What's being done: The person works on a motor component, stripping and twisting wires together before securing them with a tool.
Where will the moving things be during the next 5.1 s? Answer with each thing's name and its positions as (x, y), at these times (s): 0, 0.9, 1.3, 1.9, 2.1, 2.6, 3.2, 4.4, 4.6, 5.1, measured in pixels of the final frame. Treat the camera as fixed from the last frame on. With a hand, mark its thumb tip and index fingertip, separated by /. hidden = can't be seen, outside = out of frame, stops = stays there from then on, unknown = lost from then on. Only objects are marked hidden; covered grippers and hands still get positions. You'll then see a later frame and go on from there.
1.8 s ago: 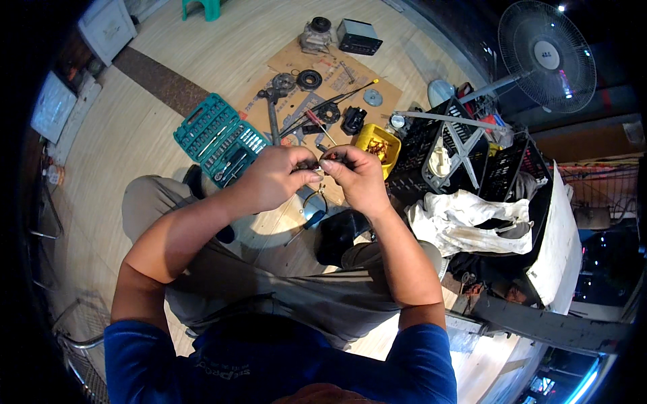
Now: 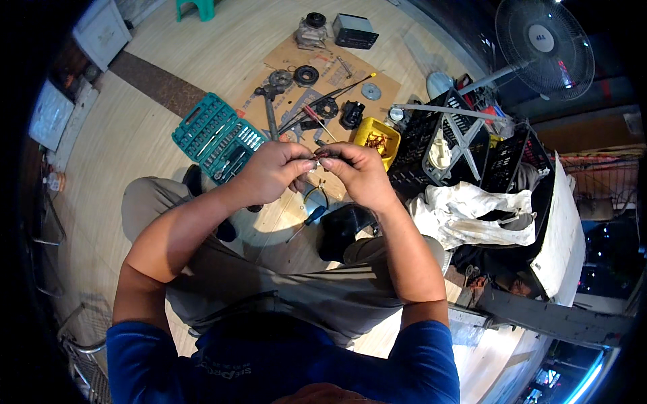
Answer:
small twisted copper wire bundle: (319, 156) (315, 162) (311, 153) (311, 167) (311, 156) (312, 156) (308, 158) (323, 157) stops
left hand: (310, 164)/(312, 166) (294, 172)/(300, 164) (302, 155)/(302, 152) (291, 175)/(294, 171) (294, 165)/(292, 161) (301, 157)/(305, 165) (298, 164)/(296, 157) (309, 172)/(314, 180) (311, 174)/(317, 182) (311, 179)/(313, 185)
right hand: (323, 163)/(320, 155) (323, 166)/(332, 163) (317, 163)/(316, 159) (320, 169)/(328, 167) (321, 164)/(326, 163) (315, 163)/(313, 161) (313, 166)/(312, 159) (328, 158)/(322, 152) stops

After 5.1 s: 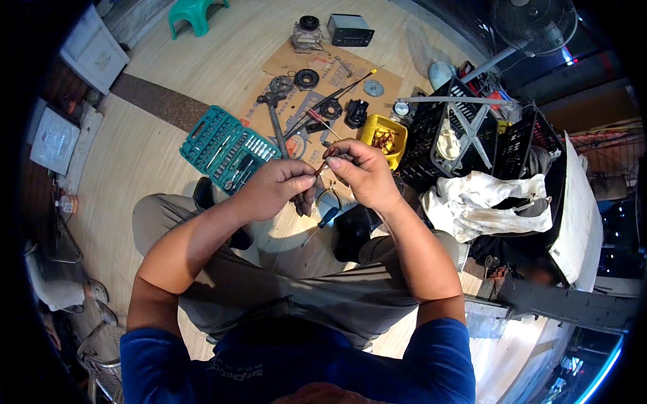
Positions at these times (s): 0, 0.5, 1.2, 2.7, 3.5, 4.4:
right hand: (329, 163)/(325, 154) (330, 162)/(326, 156) (327, 163)/(328, 157) (323, 165)/(324, 158) (327, 164)/(323, 160) (325, 170)/(324, 168)

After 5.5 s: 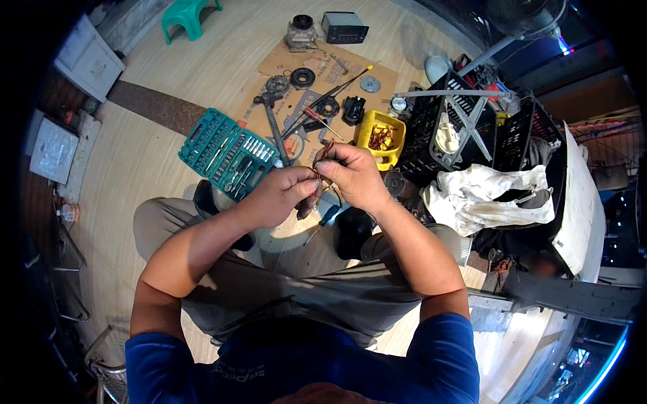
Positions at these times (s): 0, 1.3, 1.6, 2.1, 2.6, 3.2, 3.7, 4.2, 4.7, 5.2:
left hand: (315, 182)/(315, 197) (315, 181)/(314, 193) (315, 182)/(318, 184) (316, 181)/(314, 179) (311, 182)/(310, 179) (279, 151)/(274, 134) (276, 151)/(273, 132) (261, 151)/(256, 135) (253, 181)/(245, 177) (276, 202)/(254, 202)
right hand: (317, 166)/(317, 167) (328, 146)/(322, 158) (324, 146)/(319, 159) (329, 140)/(326, 153) (324, 139)/(323, 156) (368, 170)/(367, 171) (377, 155)/(390, 151) (410, 287)/(394, 289) (505, 292)/(493, 316) (513, 178)/(495, 213)

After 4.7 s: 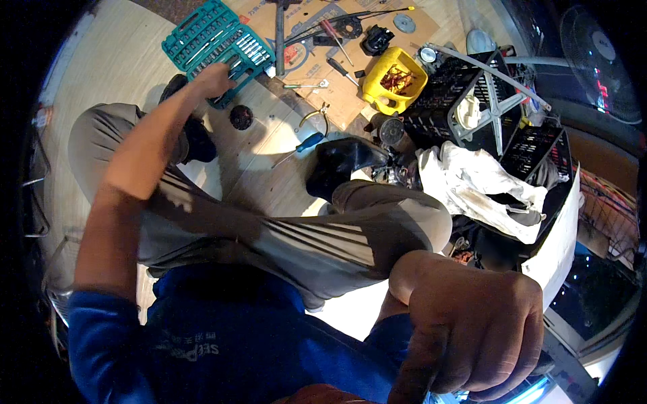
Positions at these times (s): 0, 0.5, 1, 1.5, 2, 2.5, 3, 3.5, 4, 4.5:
round motor rotor with copper windings: (241, 117) (240, 110) (293, 76) (403, 92) (327, 54) outside outside outside hidden (348, 370)
left hand: (233, 85)/(227, 78) (254, 113)/(230, 108) (291, 94)/(280, 63) (307, 72)/(330, 9) (296, 78)/(318, 12) (299, 40)/outside outside (237, 72)/(292, 22) (195, 58)/(263, 56) (223, 92)/(246, 75)
right hand: (518, 374)/(487, 385) (583, 233)/(543, 258) (391, 74)/(398, 70) (348, 66)/(360, 62) (344, 59)/(352, 53) (345, 72)/(350, 62) (395, 73)/(395, 62) (429, 100)/(435, 91) (461, 102)/(463, 102) (503, 287)/(505, 285)

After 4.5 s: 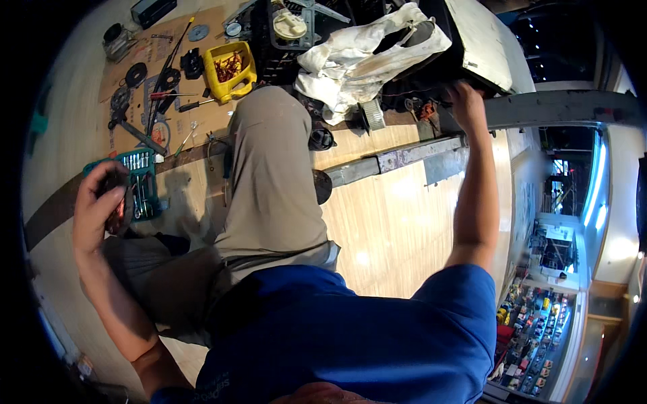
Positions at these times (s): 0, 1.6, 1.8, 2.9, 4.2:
round motor rotor with copper windings: (117, 202) (172, 177) (174, 169) (142, 153) (140, 147)
long thin copper wire strand: hidden (261, 185) (258, 196) (257, 195) (350, 155)
left hand: (116, 193)/(121, 176) (181, 197)/(174, 149) (183, 187)/(172, 145) (151, 154)/(138, 135) (151, 153)/(129, 133)
right hand: (448, 88)/(449, 86) (198, 152)/(202, 160) (202, 162)/(210, 171) (277, 202)/(284, 199) (360, 165)/(358, 161)

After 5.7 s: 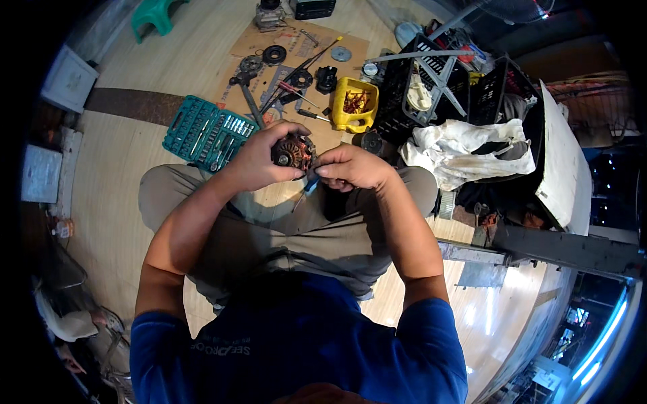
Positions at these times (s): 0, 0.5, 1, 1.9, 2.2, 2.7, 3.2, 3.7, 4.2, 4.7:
round motor rotor with copper windings: (292, 154) (292, 143) (295, 162) (286, 132) (297, 143) (297, 148) (286, 142) (297, 162) (277, 125) (293, 140)
long thin copper wire strand: (314, 167) (333, 162) (349, 158) hidden hidden (314, 169) (334, 162) (352, 156) (386, 230) hidden
left hand: (297, 175)/(304, 132) (299, 160)/(292, 120) (298, 181)/(311, 145) (298, 141)/(292, 115) (304, 161)/(299, 123) (303, 168)/(304, 127) (294, 156)/(283, 122) (296, 184)/(315, 147) (288, 131)/(279, 109) (302, 157)/(290, 115)
right hand: (318, 171)/(316, 179) (328, 199)/(329, 194) (376, 146)/(377, 143) (426, 316)/(426, 319) (409, 312)/(415, 300) (315, 173)/(309, 175) (329, 201)/(327, 195) (387, 135)/(388, 133) (396, 244)/(391, 236) (395, 339)/(405, 328)

